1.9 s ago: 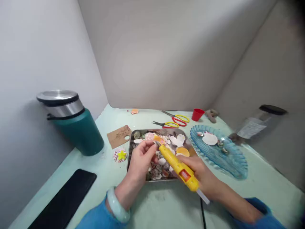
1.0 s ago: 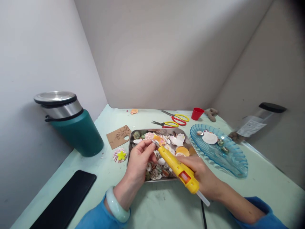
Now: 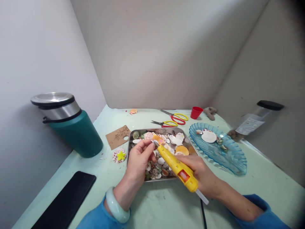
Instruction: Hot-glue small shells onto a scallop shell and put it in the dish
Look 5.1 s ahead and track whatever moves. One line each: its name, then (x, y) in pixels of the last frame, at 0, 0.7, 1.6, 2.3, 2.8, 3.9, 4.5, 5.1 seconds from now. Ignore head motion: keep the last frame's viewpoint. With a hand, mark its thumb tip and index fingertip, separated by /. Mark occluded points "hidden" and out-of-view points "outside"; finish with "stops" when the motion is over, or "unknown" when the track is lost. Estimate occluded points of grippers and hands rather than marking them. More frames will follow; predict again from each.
yellow hot glue gun: (177, 167) (177, 167) (177, 168) (177, 169) (177, 169) (176, 159) (169, 163) (169, 163)
small grey-white shell piece: (154, 143) (154, 142) (154, 142) (153, 141) (156, 143) (148, 139) (158, 144) (160, 147)
left hand: (157, 143)/(154, 143) (158, 144)/(155, 144) (156, 142)/(154, 142) (155, 142)/(153, 141) (159, 146)/(157, 144) (150, 140)/(148, 139) (159, 145)/(157, 143) (161, 147)/(158, 145)
right hand: (175, 174)/(176, 174) (175, 175)/(175, 173) (175, 174)/(175, 172) (175, 175)/(174, 171) (174, 175)/(173, 172) (180, 166)/(173, 160) (176, 152)/(172, 147) (166, 150)/(159, 144)

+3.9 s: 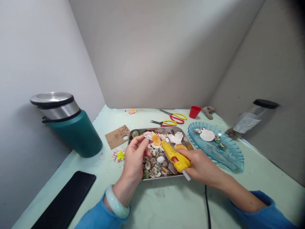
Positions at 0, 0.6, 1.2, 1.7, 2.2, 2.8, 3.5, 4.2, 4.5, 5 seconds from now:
yellow hot glue gun: (175, 157) (169, 161) stops
small grey-white shell piece: (148, 138) (157, 143) (159, 145) (161, 146) (161, 146) (161, 148) (161, 148) (163, 145) (162, 146) (163, 148)
left hand: (150, 138)/(147, 138) (158, 143)/(156, 142) (160, 145)/(157, 143) (161, 146)/(158, 147) (161, 146)/(158, 148) (161, 148)/(158, 149) (162, 147)/(160, 150) (165, 149)/(163, 145) (166, 148)/(162, 146) (168, 151)/(165, 148)
right hand: (179, 164)/(173, 159) (175, 151)/(172, 146) (165, 148)/(158, 143) (166, 150)/(163, 144) (167, 148)/(166, 143) (168, 151)/(162, 147) (167, 150)/(161, 147) (166, 147)/(162, 141) (170, 147)/(166, 146) (171, 150)/(165, 150)

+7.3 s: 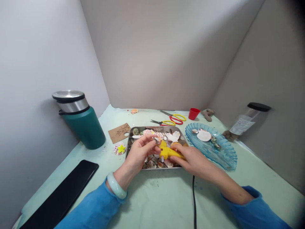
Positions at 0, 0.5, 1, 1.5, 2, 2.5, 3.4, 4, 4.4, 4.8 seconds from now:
yellow hot glue gun: (169, 152) (186, 134) (181, 133) (178, 133) (177, 133) (179, 133) (176, 133) (177, 134) (182, 142) (177, 144)
small grey-white shell piece: (157, 140) (159, 142) (166, 143) (164, 141) (164, 144) (164, 142) (163, 144) (163, 144) (153, 136) (151, 136)
left hand: (159, 141)/(157, 138) (161, 142)/(161, 141) (169, 143)/(162, 143) (168, 143)/(160, 143) (165, 142)/(161, 144) (166, 143)/(162, 144) (165, 144)/(161, 144) (165, 144)/(163, 143) (155, 136)/(151, 136) (154, 135)/(151, 135)
right hand: (171, 156)/(171, 154) (174, 145)/(172, 141) (169, 143)/(168, 138) (166, 142)/(166, 137) (166, 144)/(166, 138) (166, 144)/(167, 137) (166, 144)/(166, 138) (165, 145)/(165, 138) (173, 151)/(169, 149) (169, 155)/(166, 152)

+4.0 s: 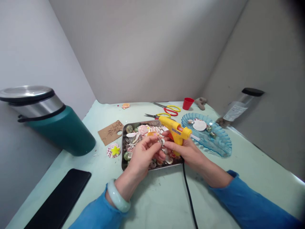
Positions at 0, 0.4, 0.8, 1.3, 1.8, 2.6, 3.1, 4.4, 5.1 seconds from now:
yellow hot glue gun: (176, 129) (183, 137) (177, 140) stops
small grey-white shell piece: (162, 141) (150, 135) stops
left hand: (164, 142)/(162, 140) (152, 135)/(148, 134) (151, 133)/(147, 133) (150, 134)/(147, 132) (150, 133)/(146, 132) (150, 134)/(147, 132) (150, 133)/(147, 132) (150, 133)/(147, 131) (152, 135)/(148, 133)
right hand: (164, 143)/(163, 135) (173, 149)/(169, 146) (169, 153)/(165, 149) stops

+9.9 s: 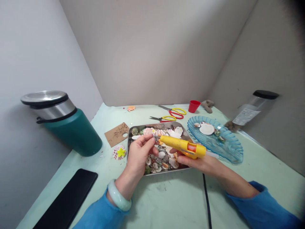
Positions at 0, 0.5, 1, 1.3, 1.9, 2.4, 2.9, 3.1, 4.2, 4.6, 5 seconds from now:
yellow hot glue gun: (183, 146) (182, 145) (183, 144) (178, 144) (170, 155) stops
small grey-white shell piece: (156, 137) (156, 137) (155, 137) (152, 137) (156, 138) (159, 140) (159, 141) (159, 141) (163, 138) stops
left hand: (158, 137)/(155, 136) (158, 138)/(155, 136) (158, 138)/(155, 136) (155, 137)/(153, 135) (159, 140)/(159, 137) (160, 140)/(156, 141) (159, 144)/(156, 144) (158, 144)/(157, 145) (159, 139)/(156, 141) (163, 140)/(159, 141) (163, 141)/(157, 140)
right hand: (175, 158)/(170, 154) (176, 158)/(170, 154) (176, 156)/(170, 152) (174, 152)/(176, 152) (170, 142)/(166, 135) (164, 143)/(157, 138) (165, 144)/(158, 140) (165, 143)/(158, 139) (165, 139)/(161, 135) (163, 140)/(160, 138) (163, 143)/(160, 141)

